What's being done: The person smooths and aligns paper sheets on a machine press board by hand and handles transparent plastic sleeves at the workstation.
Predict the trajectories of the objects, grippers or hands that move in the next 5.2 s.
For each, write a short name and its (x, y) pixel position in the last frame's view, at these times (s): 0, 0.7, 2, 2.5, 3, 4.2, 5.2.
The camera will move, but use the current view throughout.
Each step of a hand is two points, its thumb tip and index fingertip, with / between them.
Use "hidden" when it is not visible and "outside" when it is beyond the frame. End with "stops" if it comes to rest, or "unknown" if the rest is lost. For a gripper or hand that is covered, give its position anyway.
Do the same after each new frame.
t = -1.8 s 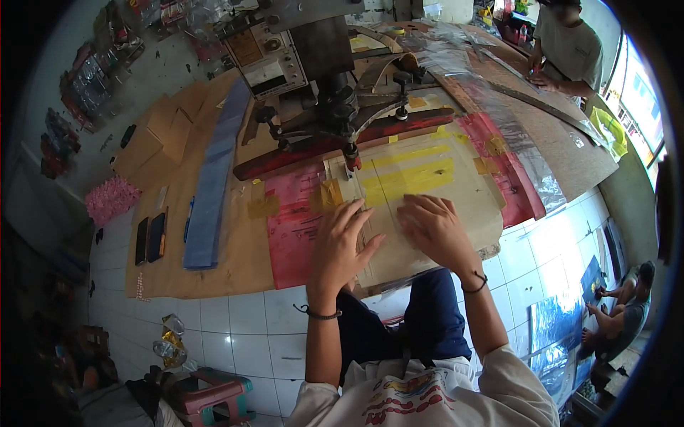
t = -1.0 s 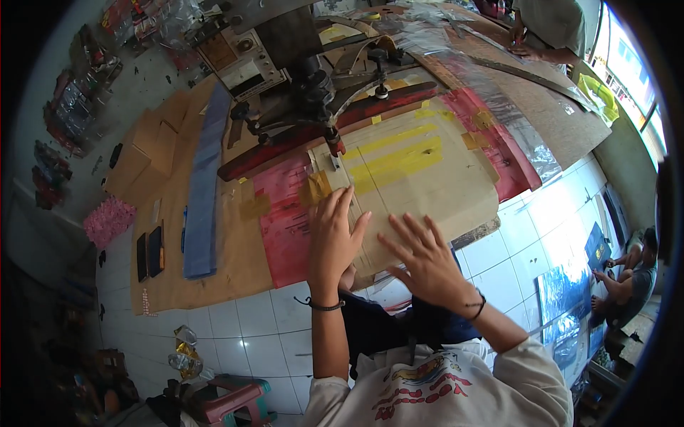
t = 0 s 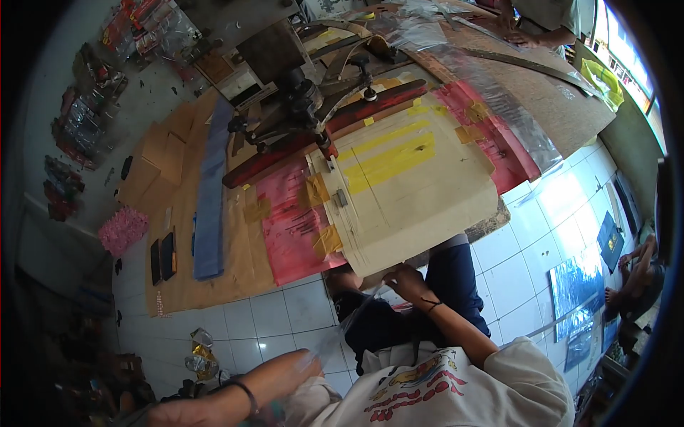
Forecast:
transparent plastic sleeve: (340, 329) (570, 195) (370, 193) (366, 187) (361, 181) (366, 190) (363, 201)
left hand: outside (364, 323)/(359, 321) (381, 204)/(359, 175) (375, 191)/(349, 170) (369, 193)/(349, 171) (366, 199)/(351, 185) (351, 217)/(335, 201)
right hand: (388, 284)/(387, 281) (570, 215)/(590, 173) (384, 188)/(374, 168) (371, 182)/(363, 161) (369, 177)/(360, 159) (372, 178)/(364, 163) (384, 190)/(376, 183)

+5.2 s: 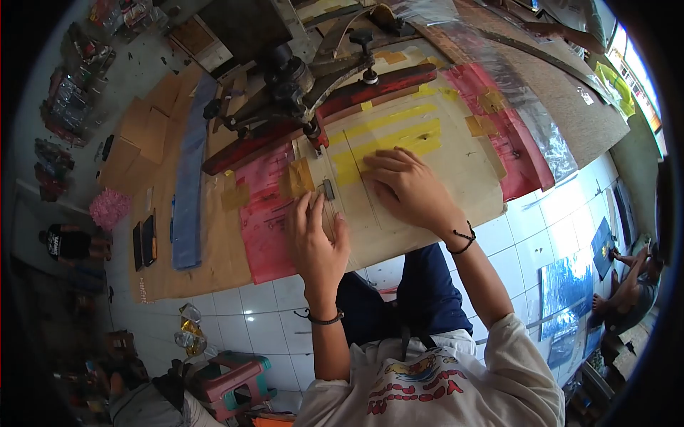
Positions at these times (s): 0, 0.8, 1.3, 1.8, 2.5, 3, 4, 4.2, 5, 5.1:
transparent plastic sleeve: (353, 197) (358, 198) (357, 197) (356, 198) (357, 199) (367, 195) (365, 198) (359, 182) (348, 176) (349, 178)
right hand: (378, 187)/(370, 176) (390, 204)/(382, 194) (389, 204)/(382, 194) (390, 205)/(382, 195) (391, 204)/(384, 195) (391, 206)/(383, 194) (389, 217)/(382, 195) (377, 174)/(373, 152) (369, 158)/(367, 161) (372, 162)/(367, 163)

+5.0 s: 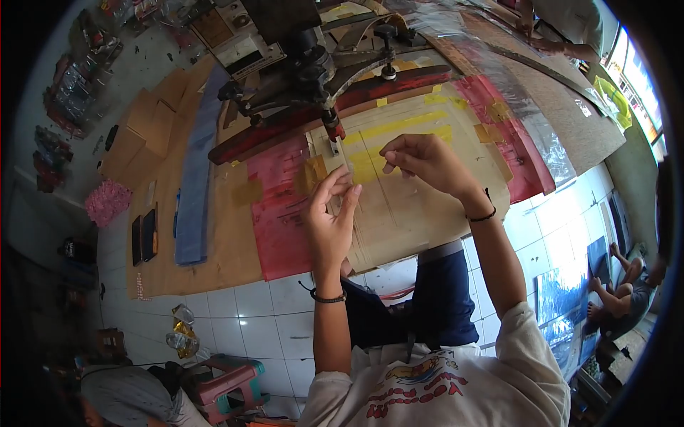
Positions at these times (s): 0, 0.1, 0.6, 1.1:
right hand: (389, 156)/(385, 159) (392, 160)/(386, 161) (395, 169)/(389, 165) (397, 182)/(388, 173)

